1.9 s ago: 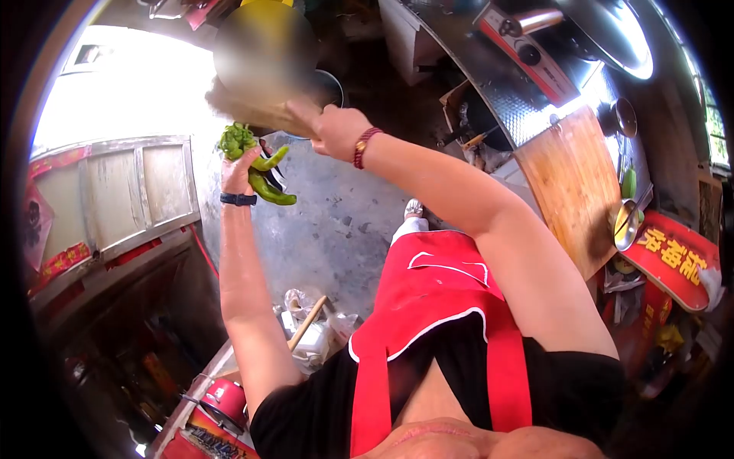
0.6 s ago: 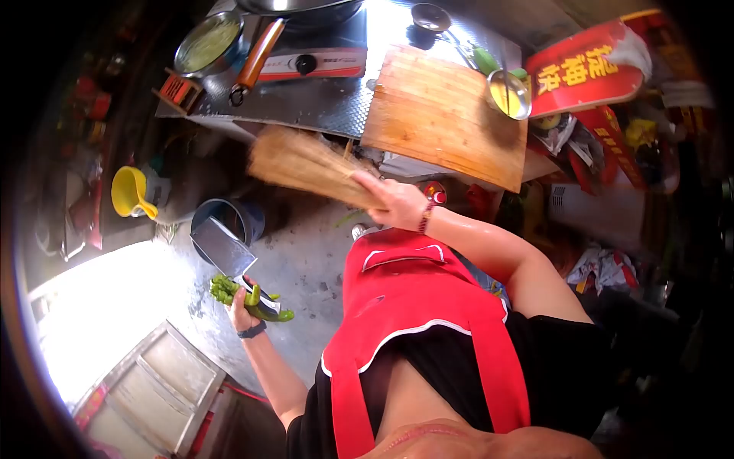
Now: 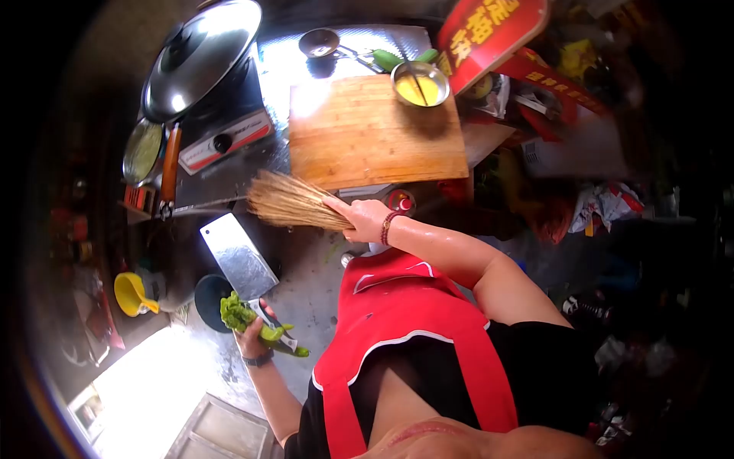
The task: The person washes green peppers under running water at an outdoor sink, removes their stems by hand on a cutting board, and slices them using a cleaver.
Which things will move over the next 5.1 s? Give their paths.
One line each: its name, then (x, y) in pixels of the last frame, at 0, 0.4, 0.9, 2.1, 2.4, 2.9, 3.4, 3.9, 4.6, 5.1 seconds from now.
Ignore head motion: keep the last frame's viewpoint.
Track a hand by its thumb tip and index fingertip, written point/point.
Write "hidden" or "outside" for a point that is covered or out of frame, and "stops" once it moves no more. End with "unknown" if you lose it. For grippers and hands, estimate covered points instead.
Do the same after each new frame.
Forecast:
bamboo pot brush: (304, 204) (590, 68) hidden hidden hidden hidden hidden hidden hidden hidden
steel cleaver: (243, 262) (289, 188) (330, 118) (343, 126) (376, 132) (410, 133) stops
bent green pepper: (236, 312) (268, 229) (309, 136) (323, 148) (320, 138) (335, 105) (323, 107) stops
long wrinkled green pepper: (286, 347) (311, 279) (345, 173) (338, 177) (313, 159) (336, 120) (335, 117) (352, 120) (363, 139) (347, 129)
left hand: (260, 320)/(258, 301) (294, 244)/(292, 221) (336, 139)/(335, 132) (341, 155)/(333, 140) (323, 148)/(322, 122) (330, 131)/(339, 108) (325, 132)/(325, 122) (343, 136)/(343, 128) (357, 161)/(348, 157) (334, 137)/(331, 130)
right hand: (349, 235)/(327, 197) (566, 82)/(595, 75) (562, 27)/(577, 14) (346, 154)/(346, 163) (399, 160)/(406, 158) (431, 148)/(433, 139) (340, 132)/(345, 124) (351, 136)/(356, 145) (364, 149)/(370, 159) (398, 140)/(393, 141)

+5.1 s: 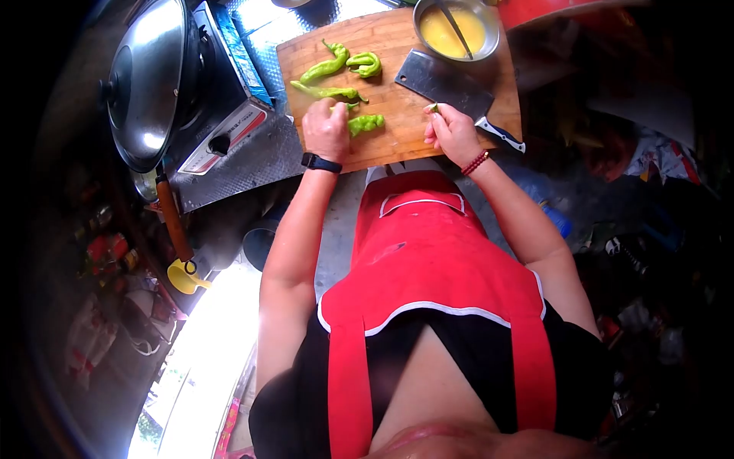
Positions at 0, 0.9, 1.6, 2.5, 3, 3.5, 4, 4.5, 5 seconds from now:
straight tapered green pepper: (327, 92) (327, 92) (327, 92) (351, 89) (339, 83) (338, 92) (337, 104) (335, 121) (335, 121)
slender hooked green pepper: (344, 108) (353, 145) (371, 142) (332, 112) stops
left hand: (346, 115)/(340, 110) (351, 157)/(353, 148) (370, 152)/(363, 152) (337, 98)/(337, 89) (335, 91)/(334, 89) (375, 152)/(380, 143) (368, 138)/(361, 137) (368, 82)/(357, 91) (361, 75)/(348, 80)
right hand: (433, 116)/(426, 114) (360, 155)/(367, 148) (372, 152)/(384, 158) (419, 120)/(424, 111) (415, 117)/(431, 114) (376, 147)/(374, 142) (375, 147)/(386, 152) (428, 121)/(422, 116) (424, 105)/(414, 104)

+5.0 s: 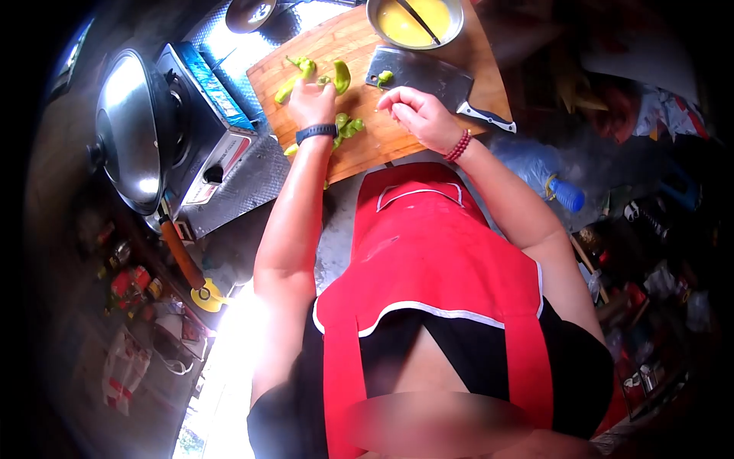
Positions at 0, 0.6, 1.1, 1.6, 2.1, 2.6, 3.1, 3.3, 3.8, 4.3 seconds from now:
bent green pepper: (294, 80) (294, 80) (294, 80) (294, 80) (305, 66) (343, 126) (339, 164) (340, 163) (345, 141) (319, 100)
curled green pepper: (338, 77) (338, 125) (352, 163) (320, 128) (317, 125) (315, 123) stops
left hand: (330, 84)/(318, 91) (352, 125)/(342, 114) (353, 155)/(359, 159) (325, 134)/(317, 124) (318, 69)/(297, 67) (342, 148)/(344, 132) (346, 172)/(345, 161) (343, 173)/(340, 158) (348, 153)/(342, 152) (321, 100)/(311, 97)
right hand: (390, 106)/(380, 106) (347, 117)/(350, 114) (355, 129)/(359, 140) (402, 99)/(395, 105) (415, 116)/(405, 118) (352, 109)/(342, 113) (343, 150)/(347, 148) (343, 151)/(346, 152) (343, 138)/(353, 136) (400, 88)/(395, 80)

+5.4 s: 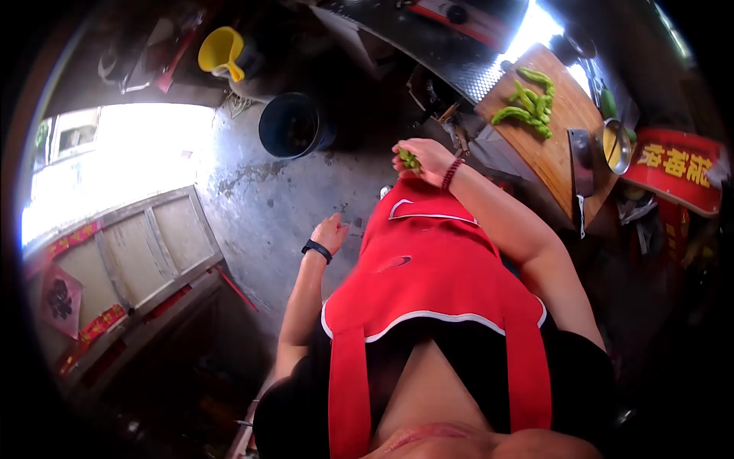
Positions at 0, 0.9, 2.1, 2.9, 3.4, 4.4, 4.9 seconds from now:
steel cleaver: (581, 168) (581, 168) (581, 164) (585, 180) (596, 162) (555, 132) (550, 130)
bent green pepper: (537, 77) (537, 77) (537, 77) (543, 87) (534, 129) (544, 133) (542, 134)
curled green pepper: (544, 102) (544, 102) (556, 115) (583, 103) stops
straight tapered green pepper: (525, 99) (525, 99) (544, 124) (568, 96) stops
long wrinkled green pepper: (520, 115) (520, 115) (541, 134) (571, 99) (557, 102) stops
left hand: (347, 227)/(339, 224) (314, 230)/(307, 221) (543, 118)/(551, 121) (558, 86)/(574, 76) (544, 142)/(549, 127) (547, 141)/(556, 139) (547, 140)/(556, 135)
right hand: (399, 143)/(396, 150) (539, 222)/(538, 222) (579, 203)/(592, 186) (583, 219)/(596, 206) (602, 201)/(606, 188) (568, 170)/(569, 170) (567, 166)/(567, 167)

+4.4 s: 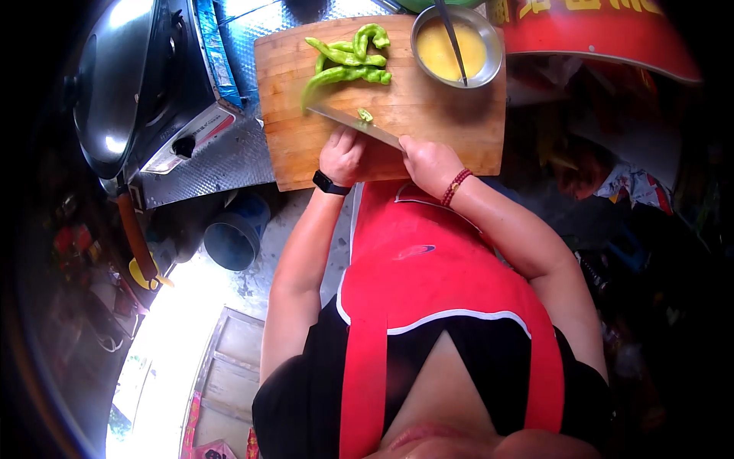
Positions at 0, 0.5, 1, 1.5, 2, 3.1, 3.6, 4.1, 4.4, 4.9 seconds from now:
steel cleaver: (359, 126) (351, 129) (350, 126) (374, 144) (355, 124) (387, 154) (363, 145) (358, 146) (368, 149) (370, 142)
bent green pepper: (362, 118) (361, 122) (363, 118) (360, 122) (350, 131) (352, 136) (365, 131) (362, 133) (354, 137) (346, 137)
left hand: (359, 149)/(365, 134) (358, 146)/(362, 131) (361, 151)/(359, 137) (358, 149)/(358, 140) (358, 156)/(357, 147) (366, 163)/(368, 152) (361, 158)/(364, 144) (360, 159)/(361, 146) stops
right hand: (407, 158)/(408, 154) (403, 152)/(406, 150) (398, 149)/(403, 149) (431, 163)/(439, 165) (402, 149)/(406, 149) (449, 169)/(451, 167) (424, 152)/(423, 149) (418, 157)/(417, 154) (427, 162)/(432, 162) (424, 156)/(426, 154)

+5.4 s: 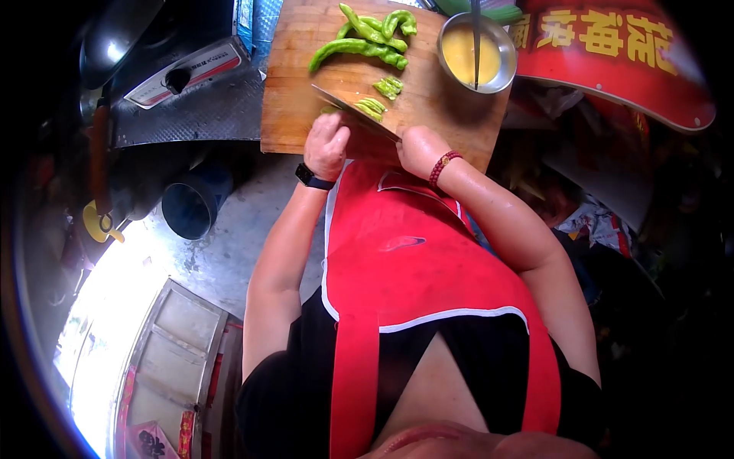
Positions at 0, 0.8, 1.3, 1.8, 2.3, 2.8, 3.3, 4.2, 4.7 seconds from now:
steel cleaver: (358, 114) (380, 137) (356, 102) (340, 121) (329, 121) (345, 126) (354, 100) (412, 112) (399, 120)
bent green pepper: (344, 110) (359, 124) (345, 126) (339, 122) (344, 117) (348, 118) (382, 101) (409, 88) (409, 88)
long wrinkled green pepper: (357, 47) (357, 47) (357, 47) (357, 47) (357, 47) (357, 47) (357, 47) (317, 87) (352, 115)
left hand: (344, 132)/(345, 126) (337, 144)/(340, 137) (336, 147)/(337, 141) (337, 155)/(338, 145) (334, 155)/(335, 148) (332, 152)/(334, 143) (344, 134)/(345, 128) (287, 116)/(287, 109) (364, 140)/(369, 133)
right hand: (401, 143)/(403, 144) (440, 157)/(439, 158) (398, 133)/(403, 137) (387, 138)/(390, 139) (381, 144)/(381, 144) (396, 143)/(404, 142) (396, 131)/(399, 134) (439, 149)/(443, 151) (439, 156)/(441, 159)

